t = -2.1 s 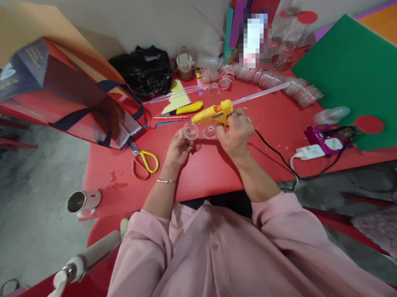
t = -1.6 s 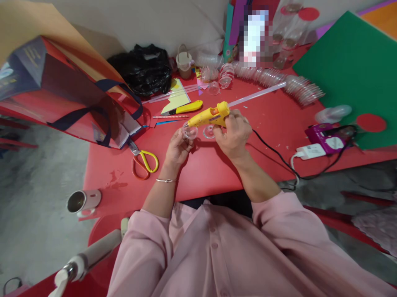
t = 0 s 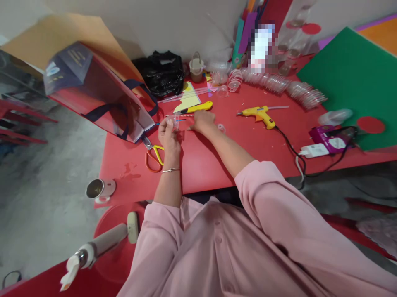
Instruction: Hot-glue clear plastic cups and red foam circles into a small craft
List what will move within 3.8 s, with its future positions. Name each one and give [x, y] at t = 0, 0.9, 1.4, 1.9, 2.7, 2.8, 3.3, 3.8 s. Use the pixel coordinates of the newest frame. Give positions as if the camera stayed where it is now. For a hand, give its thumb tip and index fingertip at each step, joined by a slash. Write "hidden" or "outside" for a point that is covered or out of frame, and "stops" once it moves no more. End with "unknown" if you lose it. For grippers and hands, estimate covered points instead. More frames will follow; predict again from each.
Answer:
small clear plastic cup: [174, 123] [192, 142] [206, 154] [206, 154] [206, 154] [207, 154] [206, 154] hidden
left hand: [170, 120]/[169, 121] [194, 143]/[187, 136] [211, 161]/[206, 151] [209, 159]/[206, 151] [210, 159]/[207, 151] [210, 159]/[207, 151] [202, 158]/[195, 136] [172, 144]/[173, 130]

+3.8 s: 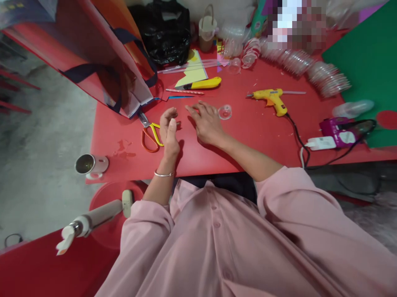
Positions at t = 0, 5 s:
left hand: [172, 120]/[173, 105] [214, 96]/[208, 80]
right hand: [193, 121]/[186, 106] [185, 127]/[186, 113]

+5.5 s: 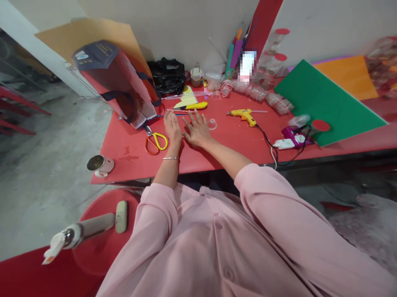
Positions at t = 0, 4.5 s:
left hand: [170, 113]/[173, 109] [187, 107]/[189, 106]

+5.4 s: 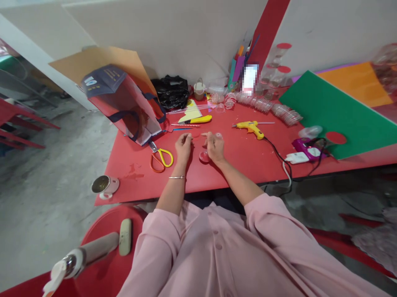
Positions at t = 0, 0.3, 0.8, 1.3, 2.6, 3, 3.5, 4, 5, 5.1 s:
small clear plastic cup: [204, 156] [204, 156] [204, 157] [205, 156] [210, 148] [211, 148] [214, 150] [207, 150] [205, 157] [206, 157]
red foam circle: [204, 158] [204, 158] hidden hidden [211, 150] [211, 149] hidden hidden hidden hidden
left hand: [191, 133]/[191, 136] [191, 133]/[191, 136] [191, 134]/[191, 136] [192, 134]/[192, 137] [206, 143]/[212, 144] [207, 148]/[211, 142] [200, 138]/[204, 137] [189, 133]/[192, 135] stops
right hand: [210, 133]/[200, 136] [210, 140]/[206, 137] [200, 158]/[198, 149] [203, 156]/[202, 147] [213, 154]/[213, 143] [209, 157]/[211, 144] [213, 154]/[214, 143] [206, 154]/[203, 146] [202, 159]/[199, 152] [203, 158]/[200, 150]

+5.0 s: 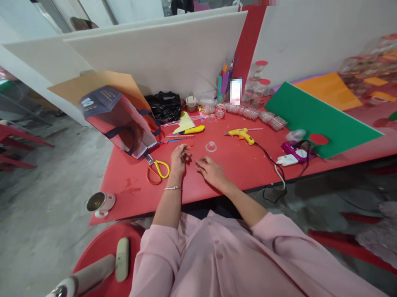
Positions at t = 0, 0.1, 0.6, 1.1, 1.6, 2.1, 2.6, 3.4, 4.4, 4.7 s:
small clear plastic cup: [200, 167] [201, 166] [195, 159] [197, 161] [203, 159] [204, 160] [205, 162] [200, 162] [199, 170] [199, 169]
red foam circle: hidden hidden hidden hidden [202, 155] [204, 156] [205, 158] [200, 163] hidden hidden
left hand: [183, 145]/[186, 146] [182, 145]/[185, 146] [182, 145]/[185, 146] [182, 145]/[186, 147] [193, 149]/[195, 146] [203, 157]/[204, 150] [206, 160]/[206, 152] [176, 143]/[182, 148] stops
right hand: [198, 168]/[195, 161] [199, 168]/[195, 160] [196, 165]/[192, 156] [197, 166]/[192, 158] [206, 146]/[202, 151] [206, 153]/[203, 153] [209, 147]/[205, 153] [198, 158]/[197, 156] [194, 170]/[193, 163] [196, 168]/[194, 165]

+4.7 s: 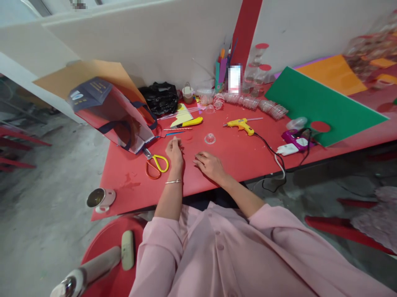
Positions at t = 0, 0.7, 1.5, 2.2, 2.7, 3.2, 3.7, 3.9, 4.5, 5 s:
small clear plastic cup: [198, 162] [197, 150] [195, 161] [196, 164] [197, 163] [200, 162] [200, 163] [202, 152] [200, 157] [201, 160]
right hand: [195, 161]/[193, 158] [196, 151]/[191, 147] [191, 160]/[187, 157] [192, 163]/[187, 160] [195, 162]/[189, 158] [196, 162]/[194, 156] [196, 163]/[193, 158] [200, 155]/[197, 148] [198, 159]/[194, 152] [198, 159]/[196, 154]

